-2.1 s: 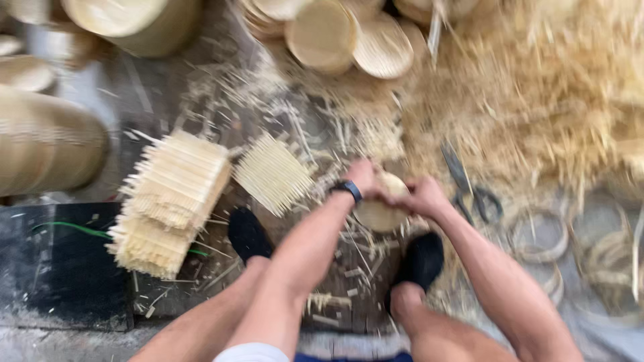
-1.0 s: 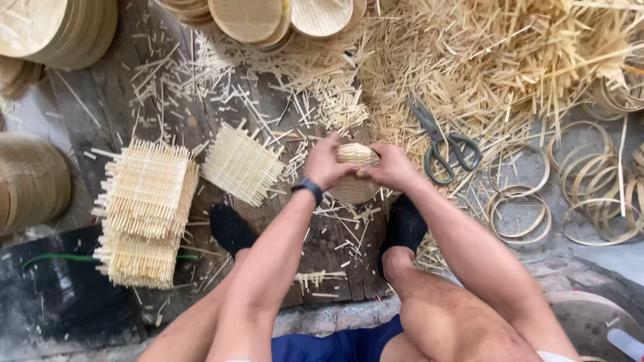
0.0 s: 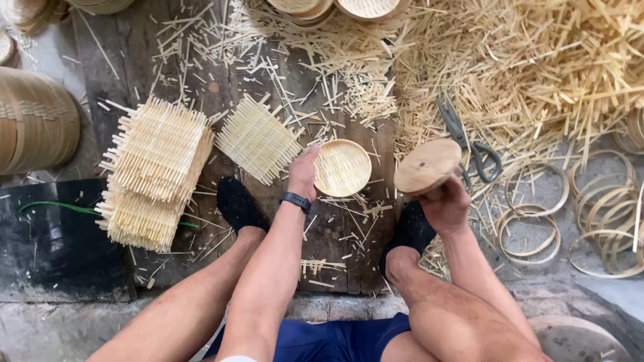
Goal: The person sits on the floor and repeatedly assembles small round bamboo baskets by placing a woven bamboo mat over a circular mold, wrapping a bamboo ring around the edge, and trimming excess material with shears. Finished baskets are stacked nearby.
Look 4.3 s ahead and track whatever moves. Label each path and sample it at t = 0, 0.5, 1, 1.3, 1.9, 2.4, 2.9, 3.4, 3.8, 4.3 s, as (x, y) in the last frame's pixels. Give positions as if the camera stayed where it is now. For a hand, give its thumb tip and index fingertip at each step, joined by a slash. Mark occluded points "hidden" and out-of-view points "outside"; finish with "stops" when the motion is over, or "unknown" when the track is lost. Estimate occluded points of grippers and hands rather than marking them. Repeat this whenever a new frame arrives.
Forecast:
small round bamboo basket: (341, 168) outside stops
round wooden mold with handle: (428, 168) (396, 182) (364, 176) (361, 165) hidden hidden hidden hidden hidden hidden
square woven bamboo mat: (258, 140) (258, 140) (258, 140) (264, 135) (352, 176) (356, 173) (351, 167) (365, 177) stops
thin bamboo ring: (536, 188) (536, 188) (536, 188) (536, 188) (536, 188) (536, 188) (536, 188) (459, 180) (453, 261) (411, 231)
left hand: (314, 147)/(323, 148) (313, 92)/(328, 97) (322, 161)/(308, 152) (267, 151)/(232, 161) (356, 214)/(364, 199) (327, 177)/(324, 171) (321, 171)/(306, 156) (419, 190)/(432, 177) (410, 195)/(409, 206) (350, 139)/(361, 195)
right hand: (451, 176)/(429, 164) (413, 183)/(405, 177) (381, 175)/(379, 168) (380, 173)/(380, 164) (389, 174)/(391, 166) (389, 173)/(394, 166) (499, 195)/(521, 186) (505, 204)/(494, 189) (445, 220)/(445, 212) (377, 194)/(381, 190)

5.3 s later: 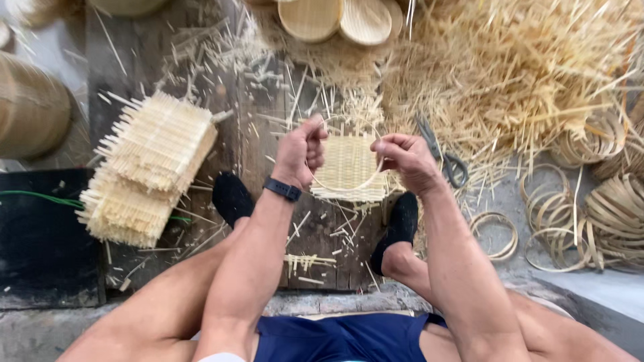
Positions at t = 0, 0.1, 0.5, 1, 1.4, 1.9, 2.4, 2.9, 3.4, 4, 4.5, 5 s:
round wooden mold with handle: hidden hidden hidden hidden hidden hidden hidden hidden hidden (367, 170) (368, 158) (358, 157)
square woven bamboo mat: (348, 169) (348, 169) (344, 169) (347, 168) (348, 172) (347, 170) (354, 166) (349, 173) (357, 158) (373, 174) (371, 164) (360, 163)
thin bamboo ring: (347, 161) (345, 161) (345, 173) (347, 170) (349, 175) (347, 176) (351, 169) (347, 178) (354, 162) hidden hidden hidden
large dark metal shears: (442, 156) (442, 156) (442, 156) (442, 156) (442, 156) (442, 156) (442, 156) (442, 156) (442, 156) (436, 166) (441, 174) (399, 185)
left hand: (319, 126)/(320, 141) (317, 136)/(317, 140) (318, 167)/(316, 164) (322, 164)/(318, 161) (324, 166)/(320, 164) (318, 157)/(319, 156) (352, 140)/(350, 142) (351, 143)/(347, 150) (349, 146)/(352, 135) (372, 184)/(369, 157) (374, 177)/(380, 147) (368, 174)/(359, 144)
right hand: (379, 145)/(373, 152) (375, 156)/(374, 154) (371, 168)/(374, 164) (372, 163)/(376, 159) (374, 166)/(378, 162) (369, 168)/(377, 167) (342, 191)/(341, 197) (370, 157)/(372, 165) (473, 128)/(477, 129) (434, 190)/(451, 172) (426, 188)/(434, 194) (389, 197)/(395, 210)

